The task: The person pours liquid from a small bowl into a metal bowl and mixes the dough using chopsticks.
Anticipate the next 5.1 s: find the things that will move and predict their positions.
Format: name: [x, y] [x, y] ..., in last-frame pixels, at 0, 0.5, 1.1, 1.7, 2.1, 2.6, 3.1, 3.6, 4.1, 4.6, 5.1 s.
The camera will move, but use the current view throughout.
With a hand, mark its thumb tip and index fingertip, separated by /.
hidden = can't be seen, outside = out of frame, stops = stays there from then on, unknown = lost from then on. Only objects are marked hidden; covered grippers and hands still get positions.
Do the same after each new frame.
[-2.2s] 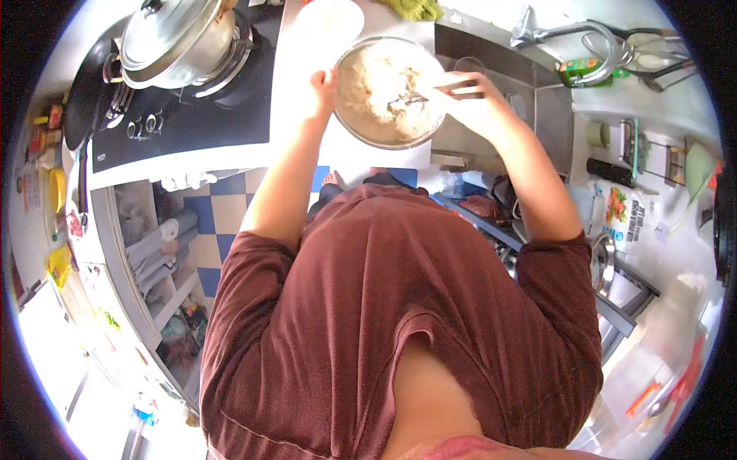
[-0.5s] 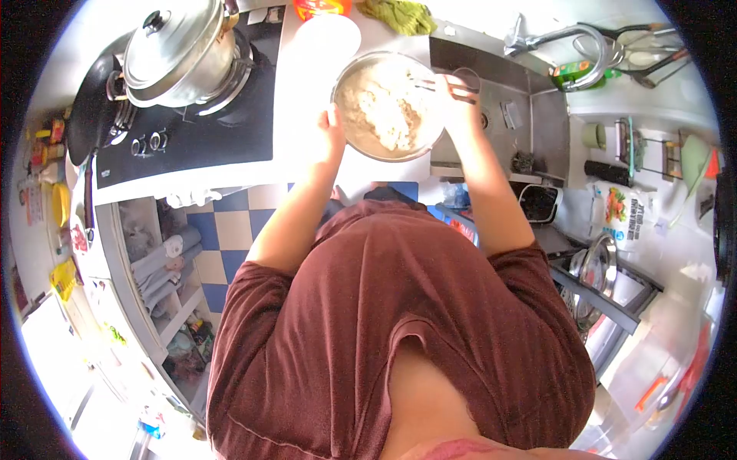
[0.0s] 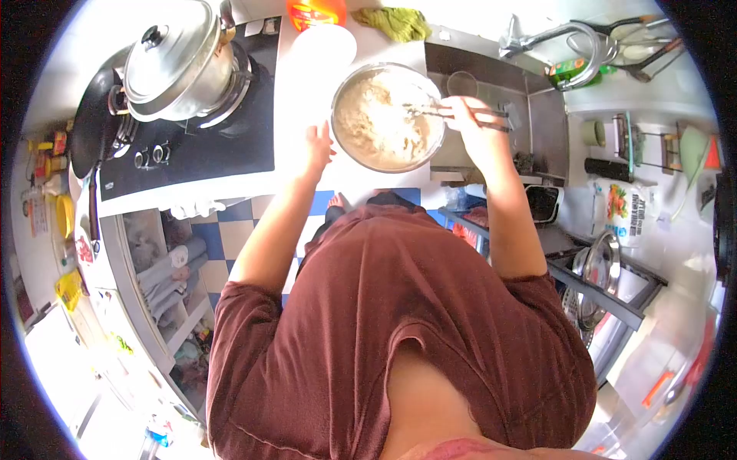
metal mixing bowl with dough: [388, 117] [388, 122] [387, 127] [386, 125] [386, 126] [388, 126] [389, 128] [388, 129] [388, 130] [396, 127] [398, 129]
pair of dark chopsticks: [455, 115] [424, 134] [424, 128] [429, 119] [458, 129] [451, 114] [454, 119] [446, 123] [465, 106] [464, 91] [436, 100]
left hand: [326, 120]/[327, 133] [343, 83]/[336, 101] [332, 103]/[328, 122] [333, 103]/[328, 123] [334, 103]/[327, 122] [333, 103]/[328, 123] [335, 103]/[330, 123] [332, 103]/[333, 101] [333, 103]/[335, 102] [327, 105]/[332, 107] [328, 105]/[330, 107]
right hand: [456, 104]/[449, 104] [413, 128]/[412, 126] [411, 122]/[409, 121] [420, 114]/[419, 111] [450, 121]/[443, 118] [445, 108]/[441, 103] [446, 117]/[443, 113] [434, 115]/[429, 113] [453, 100]/[446, 101] [455, 89]/[444, 93] [426, 93]/[417, 99]

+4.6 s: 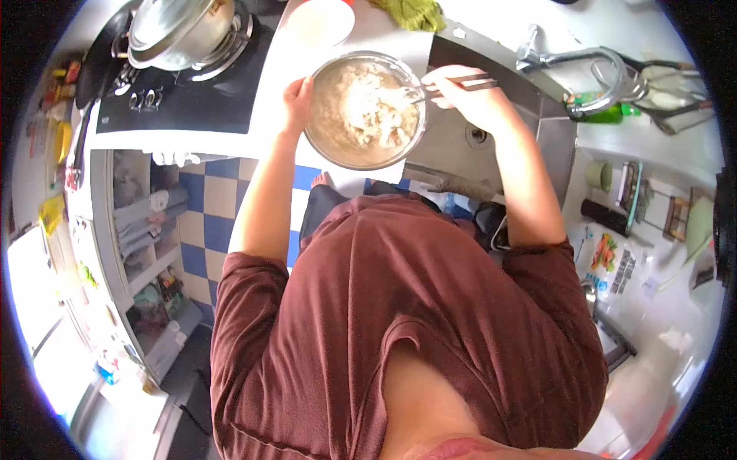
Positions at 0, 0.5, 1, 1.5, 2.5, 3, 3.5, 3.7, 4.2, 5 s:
pair of dark chopsticks: [449, 86] [417, 91] [435, 106] [437, 94] [432, 105] [414, 103] [415, 105] [424, 61] [405, 59] [398, 93]
right hand: [437, 81]/[427, 84] [407, 81]/[397, 86] [427, 96]/[420, 101] [439, 81]/[426, 84] [419, 96]/[410, 99] [398, 102]/[394, 100] [404, 98]/[400, 99] [406, 55]/[399, 63] [389, 55]/[385, 65] [383, 93]/[379, 100]

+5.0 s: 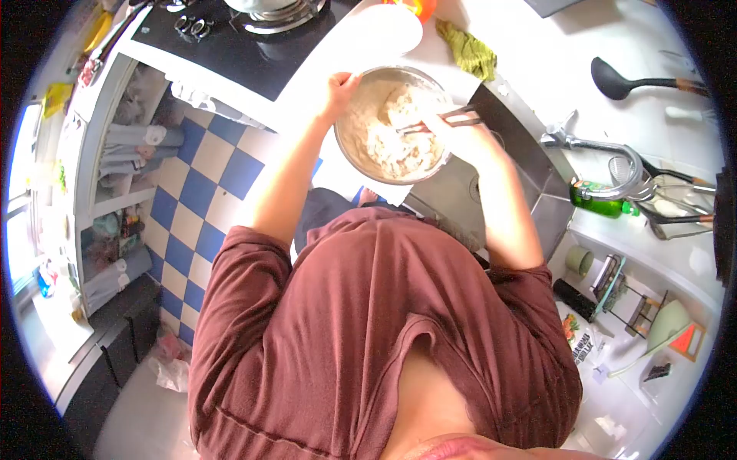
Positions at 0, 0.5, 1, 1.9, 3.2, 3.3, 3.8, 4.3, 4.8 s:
pair of dark chopsticks: [440, 121] [446, 113] [463, 113] [465, 123] [445, 120] [446, 112] [457, 127] [468, 140] [467, 136]
right hand: [427, 115]/[419, 120] [430, 102]/[425, 108] [451, 104]/[443, 115] [453, 114]/[444, 118] [439, 107]/[426, 113] [433, 100]/[420, 107] [449, 118]/[438, 121] [462, 127]/[452, 135] [462, 125]/[456, 129]

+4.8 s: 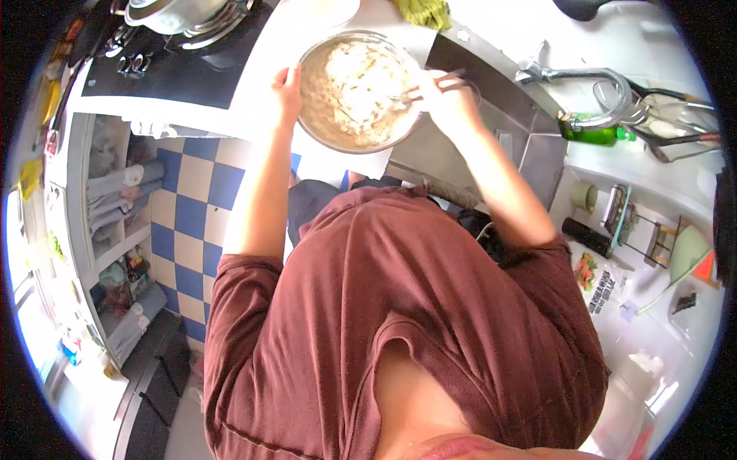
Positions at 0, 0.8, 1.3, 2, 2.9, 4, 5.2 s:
pair of dark chopsticks: [431, 90] [432, 90] [422, 85] [405, 145] [397, 139] [377, 101] [365, 69]
right hand: [421, 79]/[418, 85] [423, 78]/[418, 92] [412, 79]/[407, 84] [389, 145]/[379, 139] [388, 145]/[385, 135] [361, 103]/[353, 99] [354, 77]/[354, 77]

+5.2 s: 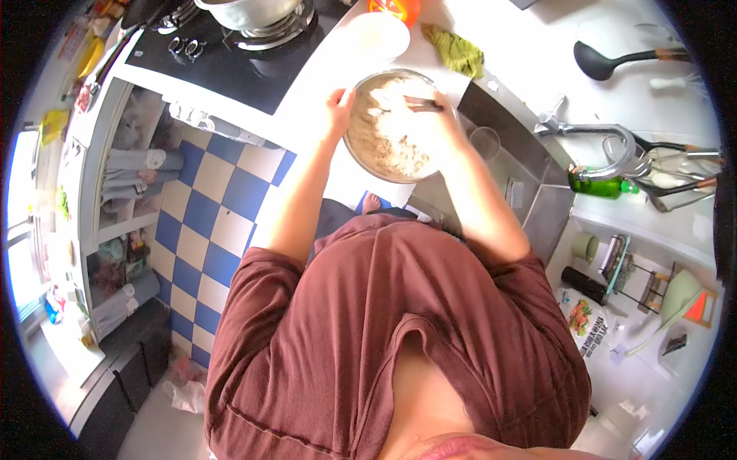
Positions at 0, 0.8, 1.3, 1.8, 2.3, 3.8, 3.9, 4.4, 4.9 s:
pair of dark chopsticks: [415, 105] [423, 96] [437, 98] [435, 126] [444, 128] [467, 128] [469, 120] [439, 133] [467, 115]
right hand: [405, 110]/[405, 110] [417, 96]/[412, 98] [427, 103]/[424, 105] [425, 124]/[422, 124] [433, 126]/[429, 123] [457, 115]/[447, 118] [466, 112]/[460, 115] [431, 122]/[427, 127] [462, 104]/[452, 110]

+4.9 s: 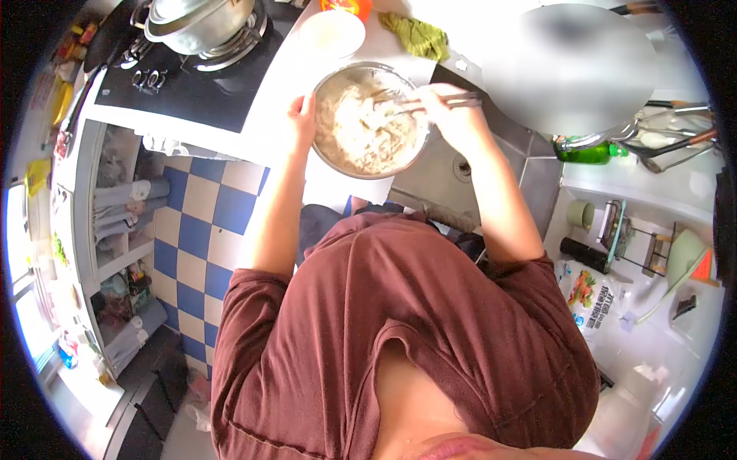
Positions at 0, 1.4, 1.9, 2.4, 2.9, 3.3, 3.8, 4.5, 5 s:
pair of dark chopsticks: [430, 102] [415, 102] [426, 65] [429, 76] [402, 81] [415, 58] [410, 64] [411, 93] [401, 61]
left hand: [311, 96]/[312, 100] [315, 96]/[313, 101] [312, 94]/[314, 98] [314, 94]/[315, 100] [314, 95]/[314, 100] [315, 94]/[315, 100] [314, 94]/[316, 100] [307, 120]/[302, 119] [325, 154]/[321, 155]
right hand: [422, 92]/[413, 100] [401, 92]/[396, 98] [440, 31]/[423, 54] [445, 42]/[432, 64] [408, 35]/[401, 66] [422, 27]/[413, 51] [420, 26]/[409, 51] [420, 59]/[409, 84] [415, 26]/[395, 52]

